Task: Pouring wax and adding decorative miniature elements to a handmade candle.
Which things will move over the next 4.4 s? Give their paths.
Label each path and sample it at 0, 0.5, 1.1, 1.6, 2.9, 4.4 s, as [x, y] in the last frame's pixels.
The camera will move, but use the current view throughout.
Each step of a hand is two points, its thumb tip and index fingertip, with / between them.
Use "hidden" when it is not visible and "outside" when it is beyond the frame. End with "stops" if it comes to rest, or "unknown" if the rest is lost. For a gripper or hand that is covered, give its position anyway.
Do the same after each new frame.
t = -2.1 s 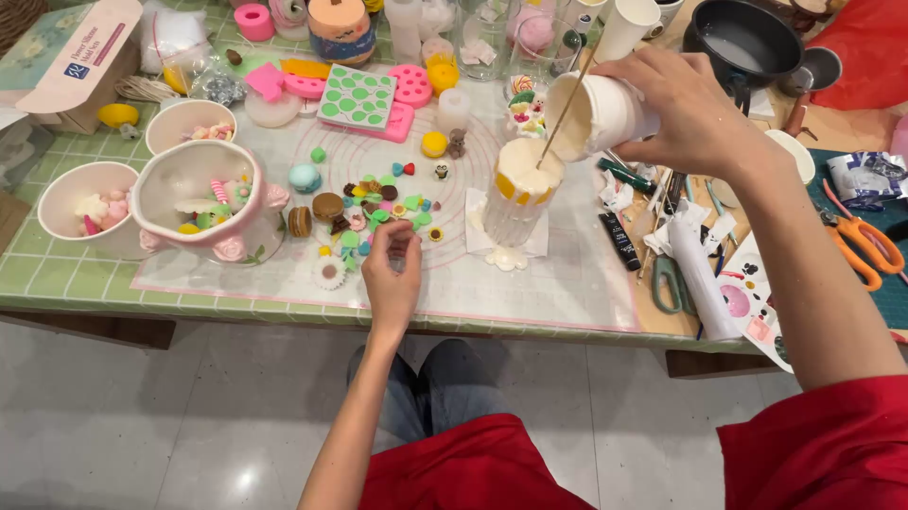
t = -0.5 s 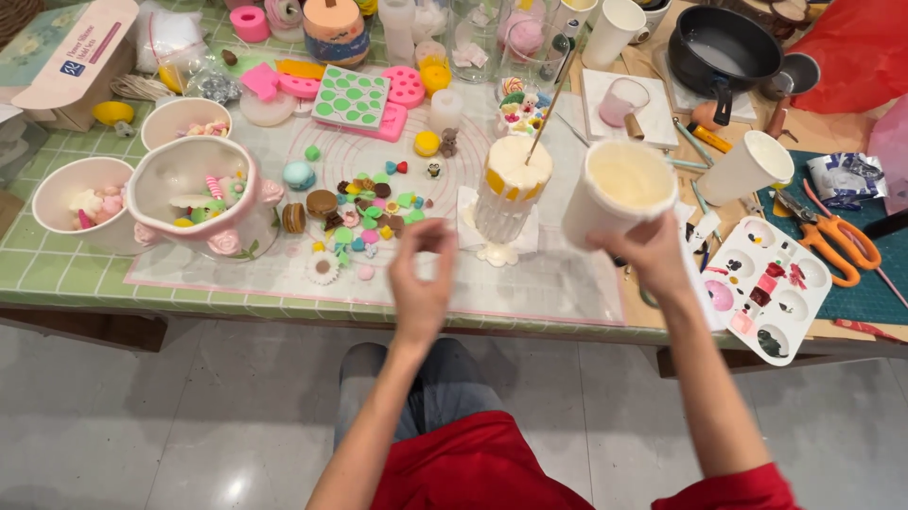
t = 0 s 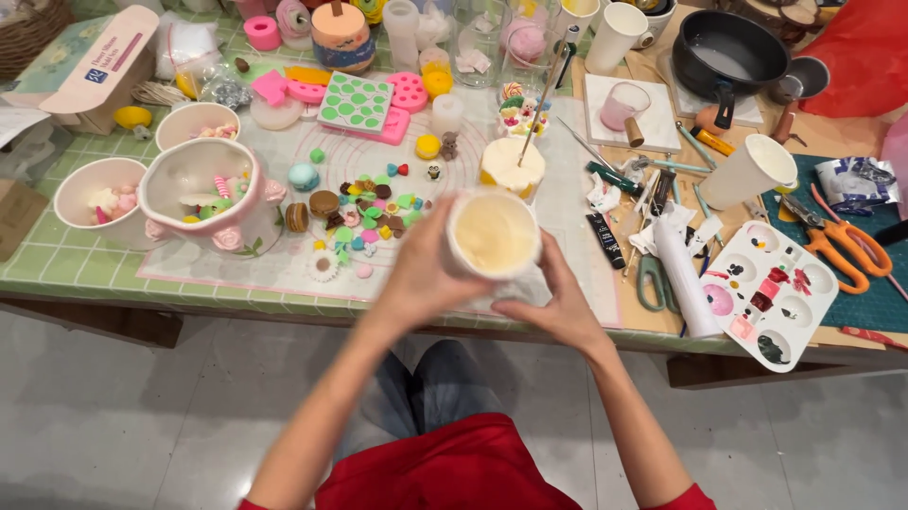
white paper cup of cream wax: [491, 241] [478, 117] [485, 118] [489, 119] [489, 127] [485, 132]
left hand: [499, 284]/[461, 192] [470, 156]/[492, 71] [457, 143]/[505, 79] [461, 137]/[510, 83] [458, 146]/[506, 91] [450, 143]/[505, 95]
right hand: [501, 307]/[522, 232] [530, 274]/[542, 228] [537, 269]/[546, 230] [534, 266]/[542, 232] stops

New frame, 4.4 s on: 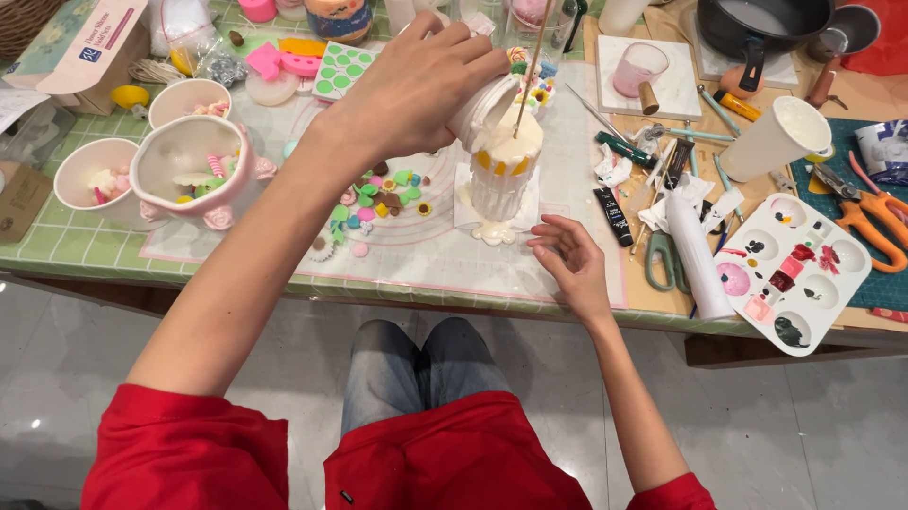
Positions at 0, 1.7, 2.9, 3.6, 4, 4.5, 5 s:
left hand: [443, 122]/[500, 67] [438, 122]/[495, 61] [461, 120]/[506, 73] [449, 130]/[491, 89] [445, 128]/[487, 81] [448, 119]/[485, 58] [443, 129]/[474, 66]

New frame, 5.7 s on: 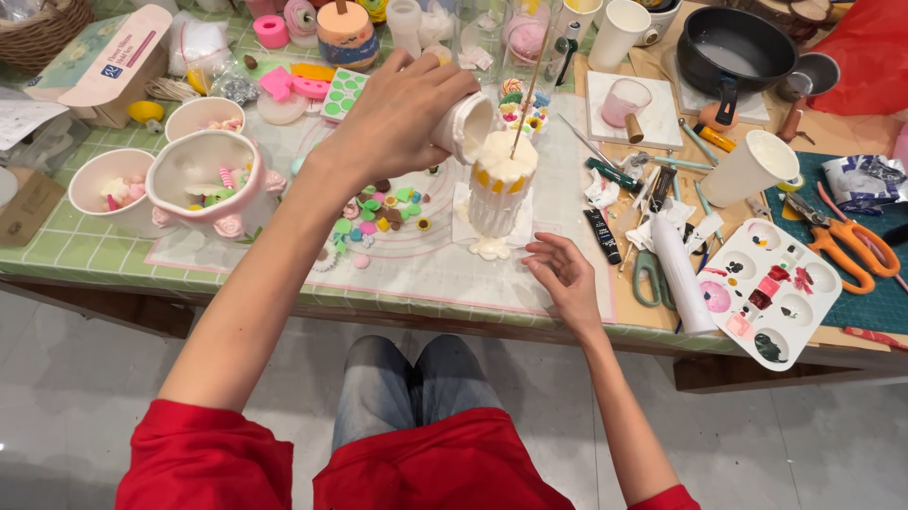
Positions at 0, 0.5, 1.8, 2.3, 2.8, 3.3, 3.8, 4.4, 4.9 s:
white paper cup of cream wax: [463, 126] [440, 111] [447, 141] [450, 143] [448, 144] [424, 134] [543, 274] [615, 271] [614, 271]
left hand: [445, 150]/[471, 95] [439, 152]/[441, 80] [432, 173]/[446, 109] [435, 176]/[448, 111] [432, 178]/[446, 112] [424, 179]/[415, 104] [556, 310]/[529, 240] [473, 214]/[468, 195] [473, 209]/[468, 191]
right hand: [533, 265]/[537, 237] [534, 264]/[536, 238] [533, 265]/[537, 237] [533, 265]/[537, 237] [533, 264]/[536, 237] [536, 263]/[537, 236] [545, 321]/[564, 255] [587, 293]/[607, 260] [588, 294]/[608, 259]

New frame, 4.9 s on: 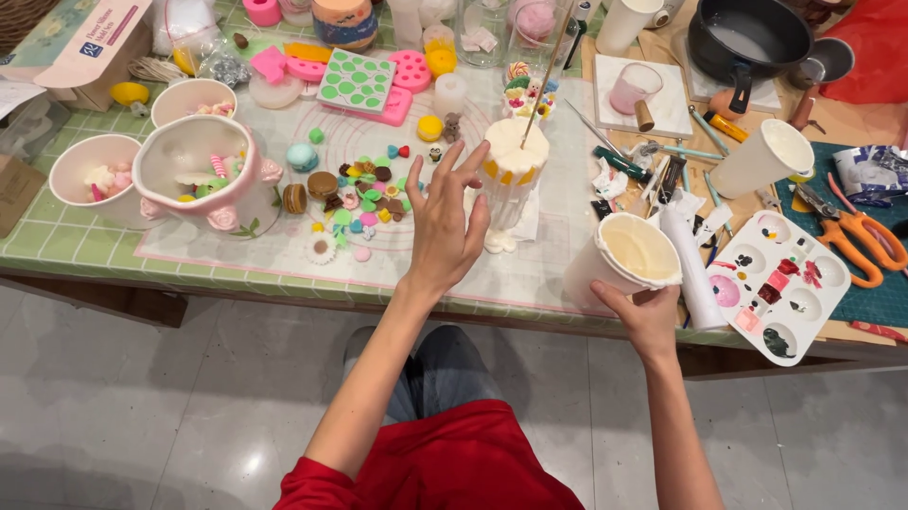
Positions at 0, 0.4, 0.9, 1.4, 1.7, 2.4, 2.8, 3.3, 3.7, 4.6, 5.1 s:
white paper cup of cream wax: [624, 262] [624, 262] [623, 262] [624, 260] [623, 261] [624, 263] [622, 263] [626, 262] [791, 160] [611, 138] [611, 138]
small crumpled white tissue: [643, 152] [643, 152] [643, 152] [643, 152] [643, 152] [643, 152] [643, 152] [643, 152] hidden hidden [663, 161]
left hand: [482, 198]/[477, 180] [481, 201]/[481, 174] [476, 203]/[477, 176] [478, 204]/[477, 189] [477, 203]/[479, 180] [469, 201]/[473, 180] [473, 215]/[473, 205] [467, 213]/[464, 202] [420, 223]/[409, 212] [616, 237]/[630, 213] [634, 228]/[643, 193]
right hand: [597, 285]/[618, 250] [596, 285]/[614, 251] [595, 284]/[617, 247] [597, 283]/[619, 245] [596, 284]/[616, 247] [596, 285]/[618, 247] [595, 285]/[616, 250] [598, 285]/[619, 248] [752, 170]/[797, 155] [641, 170]/[650, 132] [639, 200]/[625, 190]

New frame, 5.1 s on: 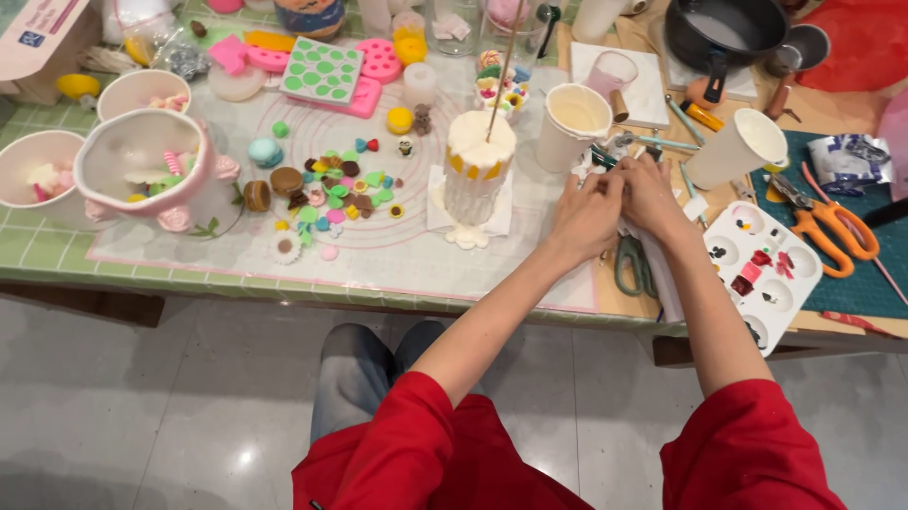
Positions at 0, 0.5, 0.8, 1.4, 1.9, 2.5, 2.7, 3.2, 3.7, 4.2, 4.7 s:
left hand: [605, 219]/[614, 184] [603, 210]/[607, 186] [608, 211]/[608, 194] [390, 257]/[387, 241] [323, 226]/[311, 208] [343, 183]/[334, 172] [345, 183]/[337, 171] [318, 162]/[309, 155] [288, 145]/[276, 134] [402, 145]/[404, 127] [394, 162]/[411, 138]
right hand: [611, 190]/[597, 180] [606, 190]/[600, 182] [603, 191]/[598, 184] [602, 201]/[597, 183] [536, 232]/[536, 212] [530, 227]/[526, 218] [532, 225]/[528, 213] [519, 238]/[516, 225] [535, 226]/[531, 207] [558, 224]/[557, 198] [555, 220]/[555, 193]

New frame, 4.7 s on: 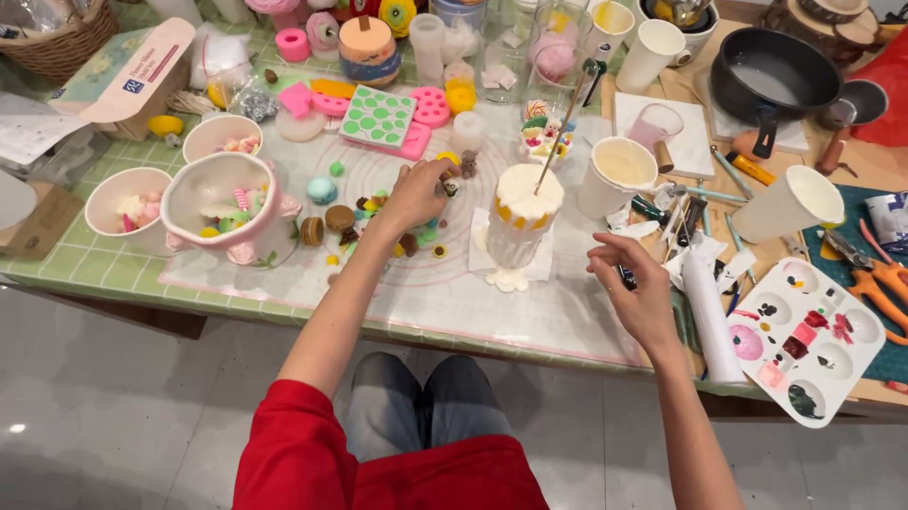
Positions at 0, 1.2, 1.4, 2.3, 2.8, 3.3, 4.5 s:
tiny black-and-white figurine: [450, 187] [435, 160] [435, 148] [415, 156] [473, 136] [526, 141] [532, 153]
left hand: [438, 199]/[455, 177] [435, 179]/[440, 131] [433, 170]/[438, 116] [416, 176]/[414, 121] [476, 159]/[479, 89] [522, 160]/[541, 92] [524, 173]/[552, 112]
right hand: [596, 264]/[596, 237] [599, 161]/[589, 136] [564, 120]/[548, 87] [556, 106]/[545, 107] [559, 110]/[545, 111] [557, 108]/[544, 115] [562, 110]/[547, 118]

